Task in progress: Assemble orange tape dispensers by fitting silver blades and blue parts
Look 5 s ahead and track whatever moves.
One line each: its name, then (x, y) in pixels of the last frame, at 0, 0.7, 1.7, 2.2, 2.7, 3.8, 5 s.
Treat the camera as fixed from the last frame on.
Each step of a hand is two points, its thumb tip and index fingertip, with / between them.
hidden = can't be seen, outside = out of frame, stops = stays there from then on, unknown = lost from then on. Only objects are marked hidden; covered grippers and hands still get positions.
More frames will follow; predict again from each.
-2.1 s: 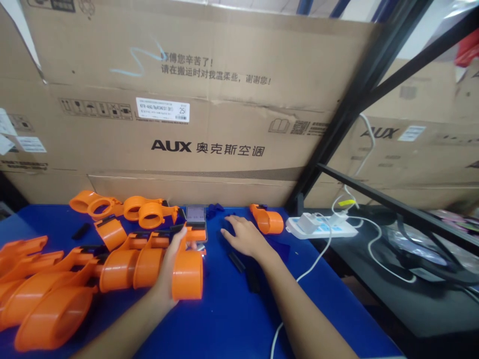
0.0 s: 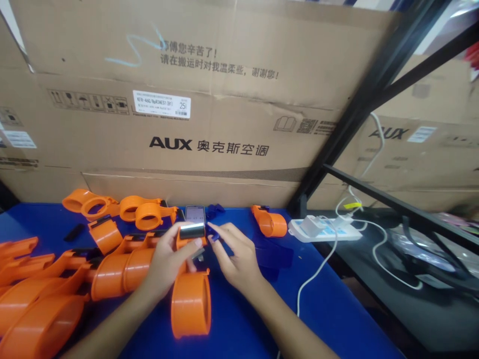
orange tape dispenser: (191, 295) (186, 295) (189, 301) (185, 301) (188, 312) (196, 295) (196, 292)
translucent blue plastic piece: (213, 239) (205, 238) (203, 238) (208, 243) (214, 249) (200, 237) (195, 233)
left hand: (203, 238)/(198, 229) (200, 236)/(198, 229) (200, 237)/(197, 235) (199, 237)/(199, 223) (208, 250)/(189, 220) (204, 238)/(208, 236) (199, 230)/(207, 246)
right hand: (214, 239)/(206, 225) (210, 244)/(204, 224) (211, 247)/(203, 224) (212, 247)/(200, 228) (218, 236)/(205, 219) (222, 223)/(212, 220) (238, 253)/(234, 242)

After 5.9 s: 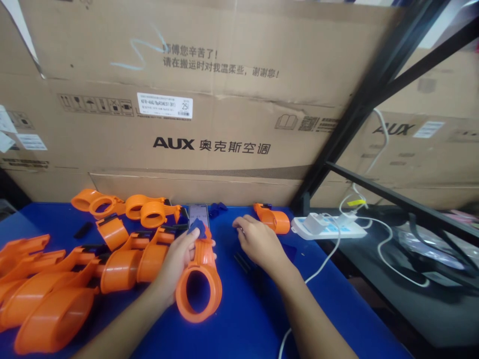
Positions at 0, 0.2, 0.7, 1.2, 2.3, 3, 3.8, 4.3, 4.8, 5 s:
orange tape dispenser: (199, 285) (200, 286) (204, 285) (203, 271) (193, 231) (202, 227) (207, 242) (214, 262) (215, 236) (219, 232)
translucent blue plastic piece: (197, 228) (196, 229) (194, 229) (185, 226) hidden hidden hidden hidden hidden hidden
translucent blue plastic piece: (239, 229) (244, 217) (217, 223) (216, 216) (209, 235) (208, 240) (206, 232) (204, 225) (202, 219) hidden
left hand: (201, 226)/(207, 235) (200, 226)/(206, 234) (198, 229)/(206, 232) (192, 226)/(200, 222) (197, 235)/(188, 212) (200, 234)/(187, 219) (181, 224)/(191, 213) (195, 228)/(192, 217) (195, 225)/(187, 215) (196, 226)/(182, 213)
right hand: (242, 228)/(235, 227) (247, 212)/(242, 210) (218, 221)/(218, 211) (218, 225)/(216, 207) (210, 252)/(208, 220) (213, 249)/(206, 224) (215, 243)/(211, 218) (216, 225)/(208, 245) (221, 231)/(216, 214) (224, 229)/(222, 208)

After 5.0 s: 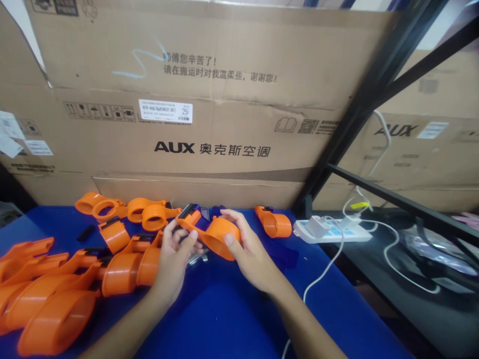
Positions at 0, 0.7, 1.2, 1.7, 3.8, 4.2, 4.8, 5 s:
orange tape dispenser: (218, 235) (253, 212) (244, 222) (247, 220) (253, 229) stops
orange tape dispenser: hidden hidden hidden hidden hidden hidden (116, 230) (187, 261)
orange tape dispenser: hidden hidden hidden hidden hidden hidden (102, 176) (165, 199)
left hand: (195, 229)/(182, 216) (206, 240)/(203, 227) (208, 245)/(208, 239) (207, 245)/(208, 240) unknown
right hand: (222, 232)/(221, 212) (246, 209)/(258, 211) (242, 214)/(254, 219) (248, 214)/(258, 212) (221, 231)/(217, 230) (219, 233)/(216, 232) (207, 242)/(203, 227) (202, 273)/(197, 226)

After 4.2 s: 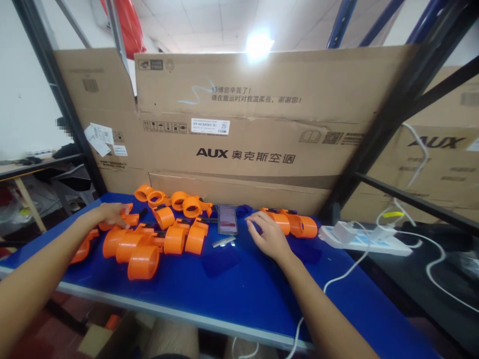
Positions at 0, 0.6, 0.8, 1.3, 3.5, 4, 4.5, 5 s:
orange tape dispenser: hidden (177, 207) (225, 236) (268, 219) (263, 219) (259, 221) stops
orange tape dispenser: hidden (172, 169) (210, 189) (212, 197) (234, 269) stops
orange tape dispenser: (81, 249) (81, 249) (81, 249) (81, 249) hidden (145, 218) stops
left hand: (135, 206)/(134, 199) (183, 192)/(177, 177) (222, 210)/(216, 196) (227, 209)/(220, 204) unknown
right hand: (249, 222)/(245, 222) (241, 224)/(237, 214) (239, 239)/(233, 211) (279, 209)/(264, 205) (272, 207)/(260, 207) (267, 207)/(256, 209) stops

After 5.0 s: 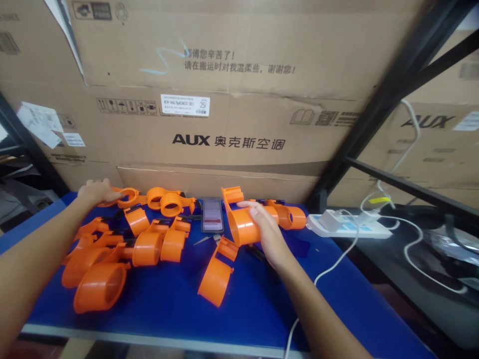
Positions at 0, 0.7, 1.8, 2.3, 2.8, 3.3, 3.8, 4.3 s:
orange tape dispenser: (242, 221) (245, 220) (253, 215) (252, 216) (250, 218) (247, 220) (246, 222) (244, 223)
orange tape dispenser: (107, 197) (117, 181) (175, 208) (183, 218) (192, 228) (182, 228) (158, 259) (135, 288)
orange tape dispenser: (129, 197) (132, 183) (172, 240) (173, 248) (173, 256) (169, 259) stops
left hand: (130, 194)/(107, 184) (113, 174)/(95, 174) (172, 220)/(167, 234) unknown
right hand: (250, 206)/(239, 207) (255, 205)/(243, 204) (265, 201)/(252, 200) (264, 201)/(251, 202) (260, 203)/(248, 203) (254, 205)/(244, 204) (253, 207)/(243, 206) (250, 207)/(241, 206)

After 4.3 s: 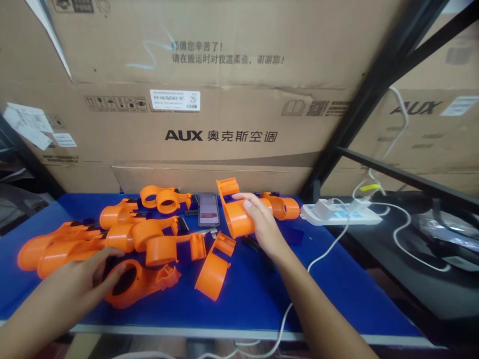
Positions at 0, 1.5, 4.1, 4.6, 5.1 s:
orange tape dispenser: (237, 214) (236, 214) (231, 217) (232, 218) (223, 218)
orange tape dispenser: (133, 282) (131, 263) stops
orange tape dispenser: (148, 233) (130, 229) stops
left hand: (124, 266)/(120, 263) (141, 225)/(131, 220) (108, 180)/(98, 186) (208, 237)/(197, 228) (207, 200)/(214, 195)
right hand: (243, 198)/(234, 198) (241, 199)/(233, 199) (237, 201)/(228, 200) (236, 204)/(228, 201) (230, 207)/(222, 198)

